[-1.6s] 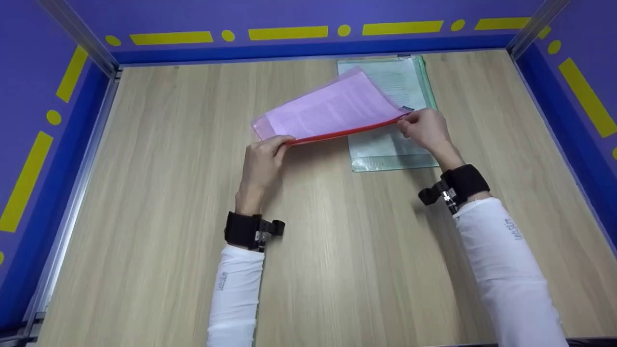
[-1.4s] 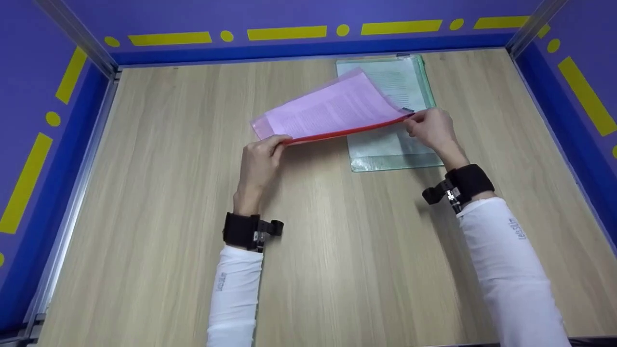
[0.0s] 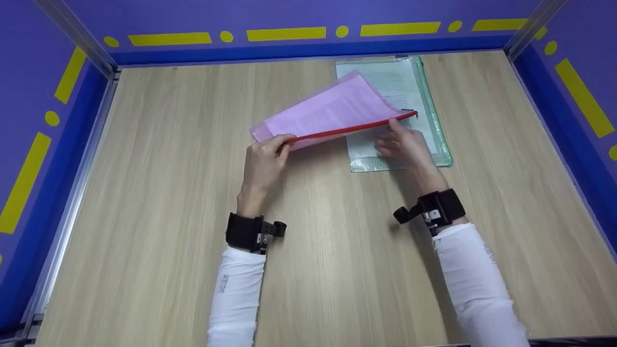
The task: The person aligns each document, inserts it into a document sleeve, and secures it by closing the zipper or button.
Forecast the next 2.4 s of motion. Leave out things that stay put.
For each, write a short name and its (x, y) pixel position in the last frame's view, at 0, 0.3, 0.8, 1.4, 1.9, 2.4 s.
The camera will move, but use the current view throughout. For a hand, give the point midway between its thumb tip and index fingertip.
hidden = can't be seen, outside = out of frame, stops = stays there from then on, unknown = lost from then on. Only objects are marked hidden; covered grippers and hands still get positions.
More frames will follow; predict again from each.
pink document sleeve with red zipper: hidden (333, 115) (339, 118) (345, 122) (346, 117) (334, 114)

